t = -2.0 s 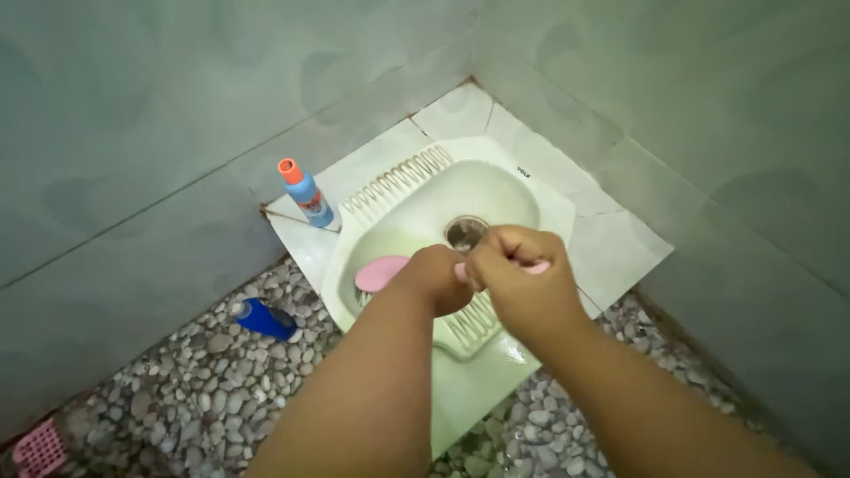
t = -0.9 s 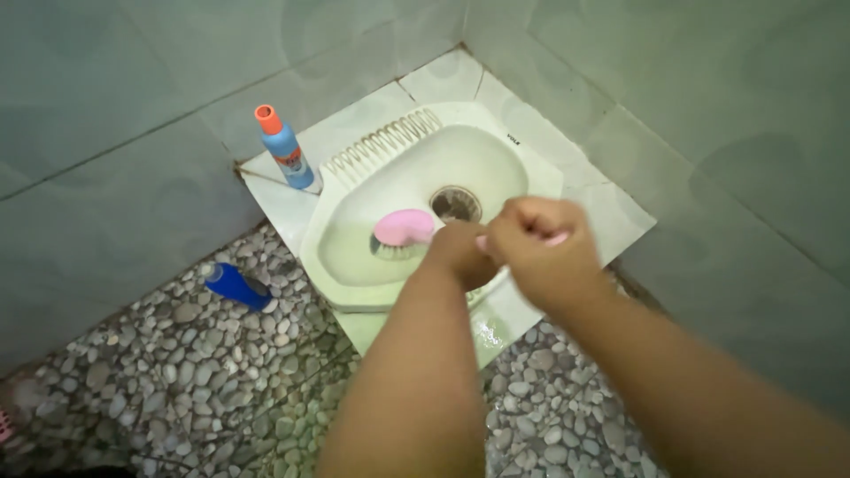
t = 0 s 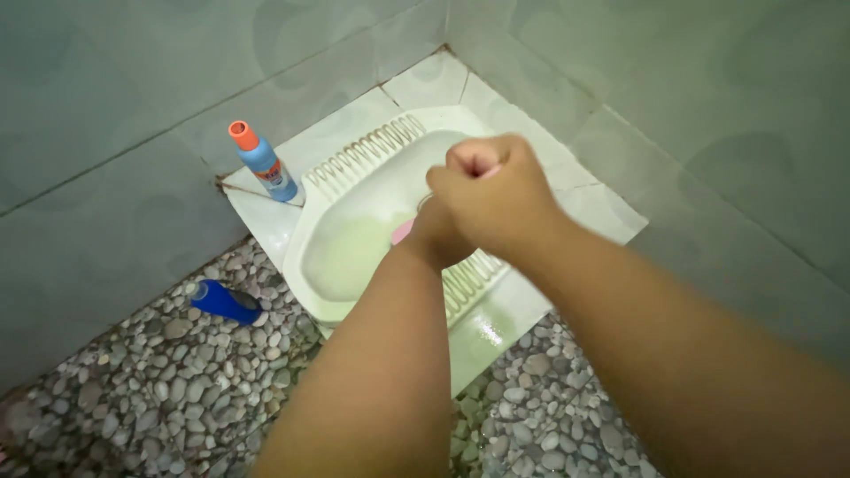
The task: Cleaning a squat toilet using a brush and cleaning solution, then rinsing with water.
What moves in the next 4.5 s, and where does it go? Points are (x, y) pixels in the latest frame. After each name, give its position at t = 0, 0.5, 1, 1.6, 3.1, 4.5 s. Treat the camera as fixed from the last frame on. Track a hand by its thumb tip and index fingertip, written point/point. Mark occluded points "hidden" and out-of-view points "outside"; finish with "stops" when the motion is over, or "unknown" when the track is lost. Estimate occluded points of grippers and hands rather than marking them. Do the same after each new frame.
pink long-handled toilet brush: (404, 232) (398, 256) (393, 242) (367, 245) (312, 272) (329, 241)
left hand: (495, 209)/(492, 199) (493, 217)/(491, 220) (481, 244)/(474, 254) (466, 259)/(456, 262) (424, 285)/(426, 270) (421, 260)/(419, 260)
right hand: (438, 177)/(481, 200) (497, 142)/(500, 153) (485, 212)/(493, 246) (448, 251)/(461, 279) (446, 233)/(448, 270) (396, 248)/(423, 278)

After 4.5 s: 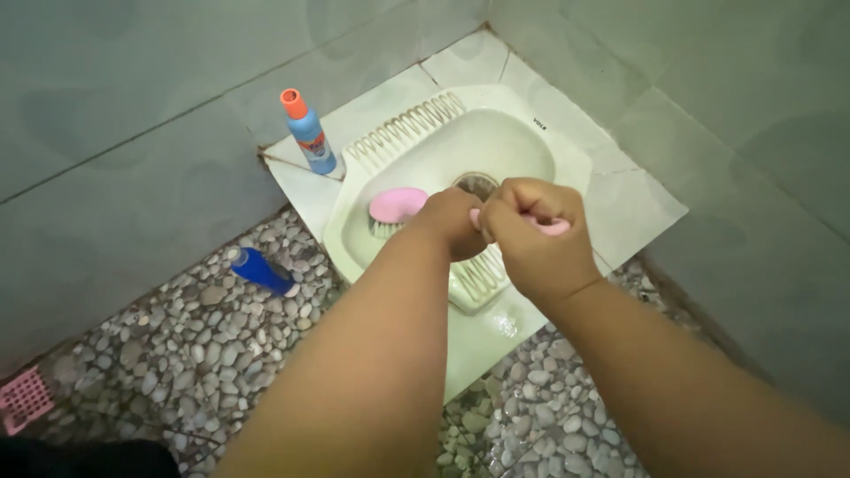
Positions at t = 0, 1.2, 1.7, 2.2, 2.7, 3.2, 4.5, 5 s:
pink long-handled toilet brush: (404, 204) (451, 182) (447, 148) (453, 129) (497, 162) (517, 157) (540, 151) (539, 143)
left hand: (484, 230)/(479, 231) (531, 210)/(521, 217) (523, 188)/(517, 198) (539, 144)/(525, 155) (578, 171)/(571, 181) (576, 160)/(574, 168) (597, 124)/(609, 118) (611, 109)/(601, 109)
right hand: (486, 210)/(513, 239) (529, 182)/(559, 206) (539, 151)/(570, 176) (532, 104)/(557, 122) (600, 106)/(615, 135) (603, 94)/(620, 121) (569, 91)/(606, 105) (585, 84)/(626, 85)

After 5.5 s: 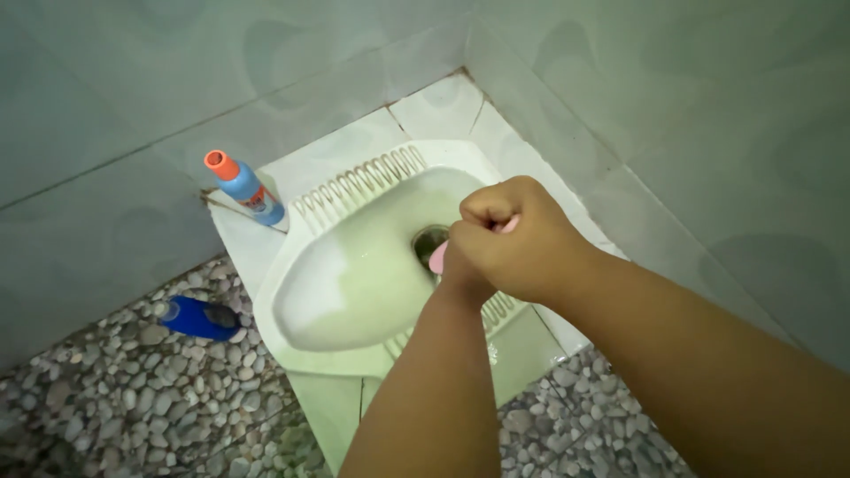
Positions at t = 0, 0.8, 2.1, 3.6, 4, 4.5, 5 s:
pink long-handled toilet brush: (438, 259) (511, 155) (476, 141) (498, 223) (411, 263) stops
left hand: (526, 223)/(522, 225) (522, 169)/(529, 157) (502, 195)/(506, 191) (502, 245)/(500, 245) (495, 240)/(496, 251) (497, 248)/(492, 253) (508, 222)/(489, 224)
right hand: (472, 237)/(513, 240) (458, 174)/(508, 178) (428, 159)/(433, 174) (497, 169)/(499, 177) (481, 189)/(481, 217) (486, 183)/(488, 211) (484, 149)/(505, 171)

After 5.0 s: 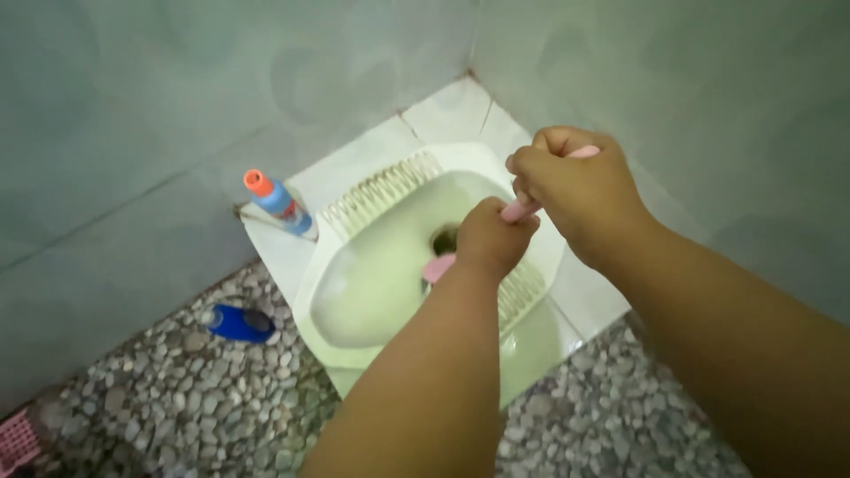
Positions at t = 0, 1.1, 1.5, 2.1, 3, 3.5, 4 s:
pink long-handled toilet brush: (442, 267) (404, 0) outside (339, 4) (327, 38) stops
orange bottle cap: (256, 183) (256, 183) (256, 183) (256, 183) (256, 183) (256, 183) (264, 202)
left hand: (533, 220)/(514, 222) (413, 27)/(385, 11) outside (314, 25)/(317, 13) (202, 37)/(221, 67) (172, 120)/(228, 159) (234, 175)/(249, 183)
right hand: (518, 161)/(539, 182) outside outside outside (244, 104)/(268, 83) (206, 193)/(203, 177) (251, 196)/(247, 197)

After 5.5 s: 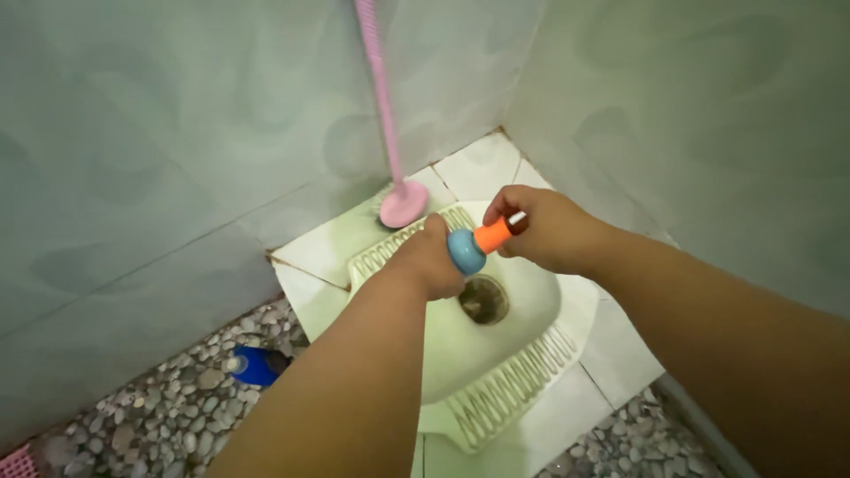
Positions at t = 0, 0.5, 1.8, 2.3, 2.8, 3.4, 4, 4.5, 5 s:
light blue cleaner bottle: (454, 254) (494, 283) (491, 305) (504, 310) (507, 263) (454, 255) (420, 256) (428, 263) (398, 257)
orange bottle cap: (493, 235) (550, 239) (590, 244) (588, 247) (579, 245) (517, 231) (472, 225) (469, 237) (436, 222)
left hand: (454, 281)/(441, 238) (506, 296)/(522, 276) (521, 309)/(503, 313) (517, 307)/(506, 313) (514, 298)/(505, 245) (459, 281)/(455, 229) (443, 268)/(436, 225) (455, 267)/(444, 231) (420, 260)/(403, 221)
right hand: (505, 252)/(492, 229) (565, 244)/(546, 238) (589, 277)/(596, 250) (589, 278)/(594, 251) (581, 273)/(603, 229) (523, 253)/(521, 225) (483, 243)/(467, 219) (462, 199)/(490, 235) (449, 200)/(472, 245)

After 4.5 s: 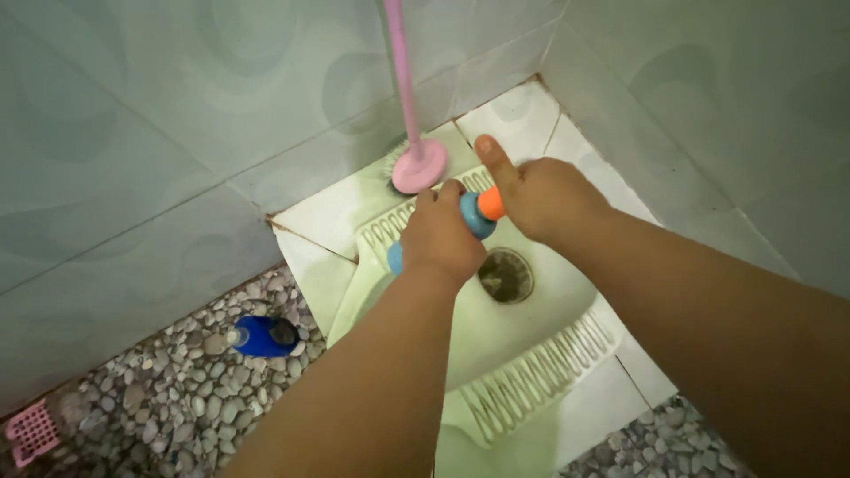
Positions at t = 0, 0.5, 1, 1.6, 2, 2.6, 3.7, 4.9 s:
pink long-handled toilet brush: (406, 100) (406, 100) (406, 100) (406, 100) (406, 100) (406, 100) (355, 41) (536, 254)
light blue cleaner bottle: (442, 232) (408, 224) (383, 220) (364, 188) (325, 186) (302, 175) hidden (283, 309)
orange bottle cap: (491, 203) (453, 185) (429, 195) (388, 170) (344, 172) (318, 164) hidden (259, 266)
left hand: (475, 239)/(462, 195) (433, 230)/(414, 182) (414, 230)/(403, 187) (389, 201)/(361, 159) (354, 189)/(334, 164) (338, 173)/(305, 150) (349, 82)/(319, 32) (509, 311)/(510, 268)
right hand: (487, 156)/(519, 203) (471, 157)/(496, 215) (426, 176)/(455, 183) (379, 180)/(396, 167) (334, 184)/(346, 168) (323, 160)/(332, 135) (327, 17)/(336, 3) (514, 246)/(539, 279)

